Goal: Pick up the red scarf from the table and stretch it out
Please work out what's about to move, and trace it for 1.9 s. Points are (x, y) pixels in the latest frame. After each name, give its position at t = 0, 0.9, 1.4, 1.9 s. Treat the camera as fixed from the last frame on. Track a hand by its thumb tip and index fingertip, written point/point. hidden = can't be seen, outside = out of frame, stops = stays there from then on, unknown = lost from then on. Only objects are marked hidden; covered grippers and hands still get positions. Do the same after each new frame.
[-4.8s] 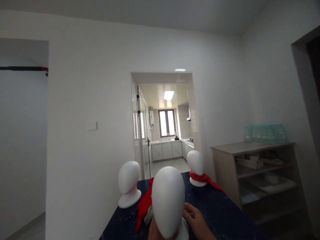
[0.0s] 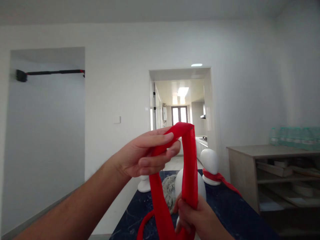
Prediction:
red scarf: (183, 131) (165, 137) (168, 230) (189, 190)
left hand: (172, 136)/(182, 135) (146, 130)/(151, 135) (183, 231)/(189, 206) (148, 188)/(156, 177)
right hand: (179, 200)/(174, 206) (203, 194)/(201, 196) (192, 236)/(173, 207) (235, 214)/(232, 223)

